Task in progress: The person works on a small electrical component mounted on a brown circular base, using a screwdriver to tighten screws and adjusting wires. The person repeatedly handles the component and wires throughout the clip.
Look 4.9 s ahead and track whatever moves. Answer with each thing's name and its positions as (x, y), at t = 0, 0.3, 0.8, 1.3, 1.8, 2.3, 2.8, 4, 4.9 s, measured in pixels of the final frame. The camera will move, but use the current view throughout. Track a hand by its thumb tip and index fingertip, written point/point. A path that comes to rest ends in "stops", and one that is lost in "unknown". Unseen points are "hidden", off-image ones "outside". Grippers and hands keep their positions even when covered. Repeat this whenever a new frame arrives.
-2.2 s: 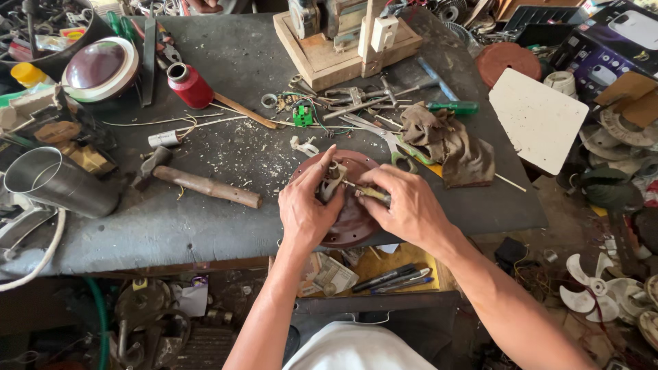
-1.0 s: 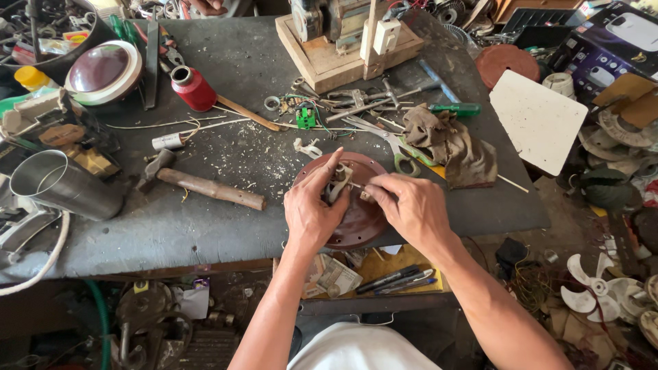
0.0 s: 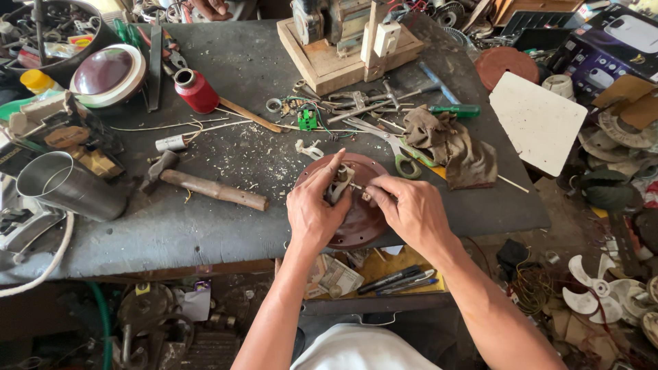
yellow screwdriver with red end: (367, 192) (367, 192) (376, 194) (364, 190) (365, 191) (363, 191) (398, 185) (427, 171) (430, 173)
white cylindrical capacitor with wires: (170, 144) (170, 144) (170, 144) (170, 144) (170, 144) (170, 144) (170, 144) (278, 172) (337, 213)
left hand: (347, 192)/(343, 147) (348, 191)/(342, 148) (348, 192)/(343, 147) (349, 192)/(344, 148) (350, 194)/(345, 149) (350, 195)/(347, 150) (354, 203)/(338, 158) (255, 166)/(235, 131) (315, 198)/(305, 170)
right hand: (368, 189)/(368, 182) (368, 189)/(370, 182) (368, 199)/(371, 186) (367, 193)/(371, 184) (367, 195)/(373, 185) (372, 202)/(372, 185) (389, 192)/(384, 173) (432, 187)/(432, 170) (360, 213)/(355, 175)

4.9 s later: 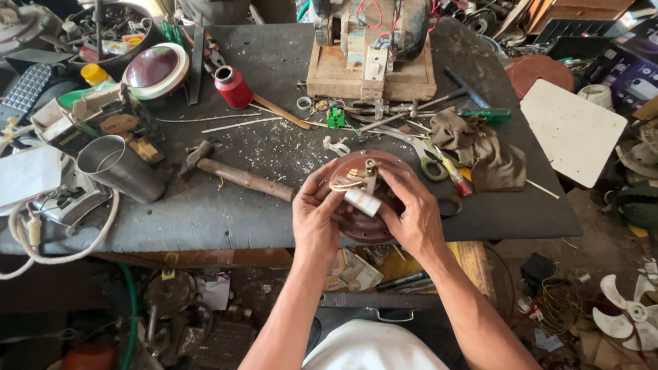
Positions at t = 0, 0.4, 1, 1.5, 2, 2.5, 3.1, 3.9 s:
white cylindrical capacitor with wires: (363, 201) (362, 206) (368, 229) (368, 233) (348, 222) (348, 187) (330, 209) (352, 195)
left hand: (342, 187)/(333, 161) (336, 199)/(324, 172) (355, 216)/(338, 181) (358, 225)/(342, 187) (331, 204)/(307, 172) (328, 173)/(302, 149) (312, 193)/(293, 171) (330, 185)/(325, 157)
right hand: (384, 204)/(381, 167) (365, 221)/(372, 192) (364, 239)/(374, 223) (361, 243)/(373, 226) (378, 233)/(380, 226) (368, 210)/(373, 178) (344, 175)/(354, 177) (374, 203)/(365, 165)

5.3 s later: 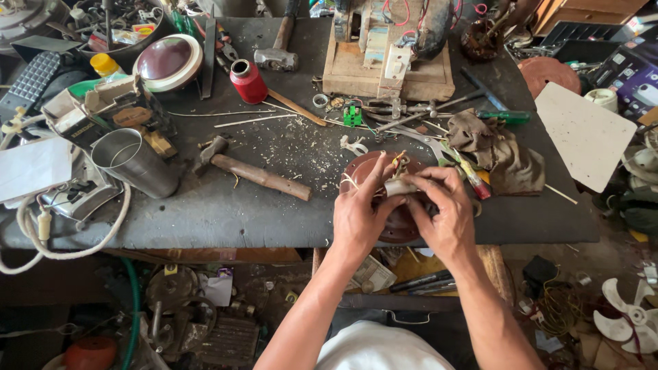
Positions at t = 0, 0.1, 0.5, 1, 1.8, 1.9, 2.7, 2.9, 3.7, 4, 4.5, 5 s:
brown round fan motor housing: (393, 200) (392, 199) (390, 192) (397, 197) (401, 190) stops
white cylindrical capacitor with wires: (401, 186) (401, 182) (415, 185) (412, 171) (412, 160) stops
left hand: (401, 200)/(383, 151) (405, 193)/(382, 145) (400, 253)/(395, 206) (397, 191)/(381, 135) (397, 192)/(388, 145) (398, 192)/(388, 145) (405, 171)/(400, 120) (398, 169)/(392, 125) (410, 183)/(394, 142) (412, 186)/(397, 142) (407, 195)/(405, 147) (414, 188)/(423, 145)
right hand: (410, 199)/(407, 175) (413, 193)/(408, 171) (429, 181)/(414, 167) (418, 183)/(409, 157) (456, 199)/(457, 182) (464, 200)/(463, 181) (456, 167)/(459, 159) (448, 171)/(454, 163) (425, 189)/(425, 174) (427, 186)/(431, 174) (435, 185)/(436, 178) (436, 184)/(434, 176)

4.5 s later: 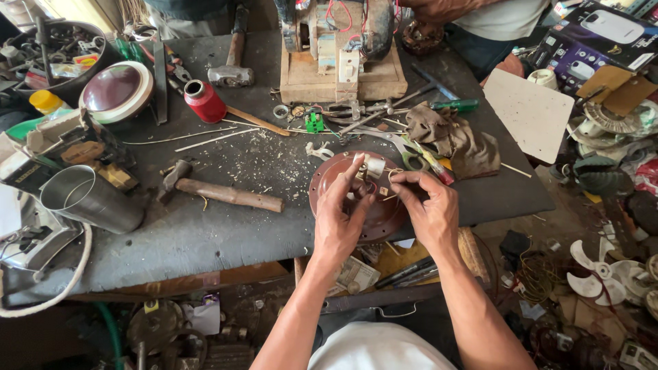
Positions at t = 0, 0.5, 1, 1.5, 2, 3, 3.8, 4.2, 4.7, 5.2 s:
left hand: (370, 200)/(360, 154) (375, 192)/(376, 150) (362, 204)/(368, 160) (357, 202)/(356, 157) (375, 192)/(379, 154) (387, 180)/(413, 128) (383, 190)/(407, 123) (379, 188)/(406, 119) (379, 190)/(410, 121) (377, 192)/(405, 123)
right hand: (396, 186)/(396, 178) (397, 185)/(394, 177) (397, 182)/(398, 176) (391, 186)/(392, 177) (394, 187)/(398, 179) (400, 181)/(406, 171) (394, 182)/(399, 176) (398, 184)/(398, 181) (396, 186)/(399, 198) (395, 193)/(403, 181)

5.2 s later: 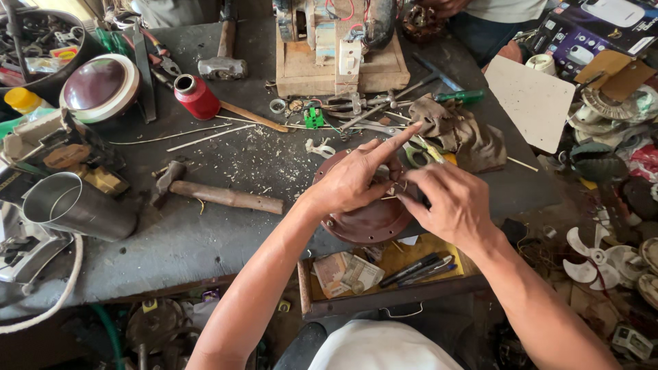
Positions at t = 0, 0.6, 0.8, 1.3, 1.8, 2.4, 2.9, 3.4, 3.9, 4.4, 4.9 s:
right hand: (403, 192)/(412, 179) (415, 179)/(405, 192) (403, 190)/(413, 178) (413, 182)/(406, 194) (406, 190)/(406, 194) (414, 195)/(420, 179) (412, 190)/(413, 183) (405, 194)/(407, 192) (404, 191)/(414, 182) (410, 185)/(401, 195) (403, 190)/(411, 186)

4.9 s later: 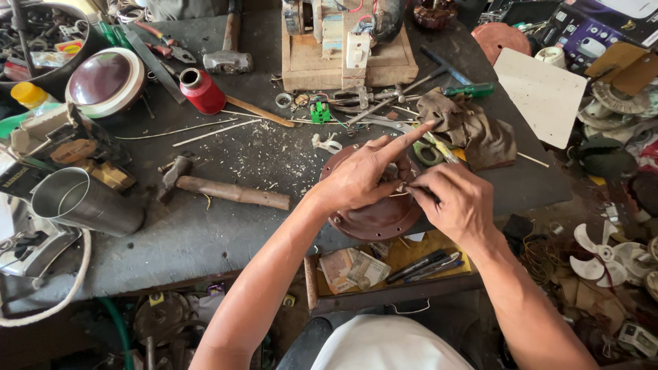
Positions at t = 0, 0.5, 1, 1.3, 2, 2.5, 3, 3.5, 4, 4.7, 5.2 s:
brown round fan motor housing: (371, 196) (372, 197) (377, 194) (380, 194) (383, 186) (384, 192) (367, 198) (365, 200) (370, 197) (368, 192) (368, 192)
left hand: (397, 189)/(426, 118) (394, 184)/(420, 118) (379, 167)/(405, 118) (384, 162)/(397, 114) (396, 170)/(407, 112) (394, 184)/(409, 125) (382, 185)/(389, 117) (384, 181)/(386, 121) (388, 171)/(400, 124) (393, 177)/(422, 145) (398, 167)/(427, 137)
right hand: (410, 185)/(419, 181) (414, 180)/(415, 176) (410, 196)/(401, 185) (420, 189)/(422, 181) (416, 188)/(424, 180) (427, 182)/(432, 177) (405, 198)/(391, 182) (398, 174)/(397, 165) (404, 177)/(404, 166) (405, 172)/(419, 156) (411, 167)/(416, 155)

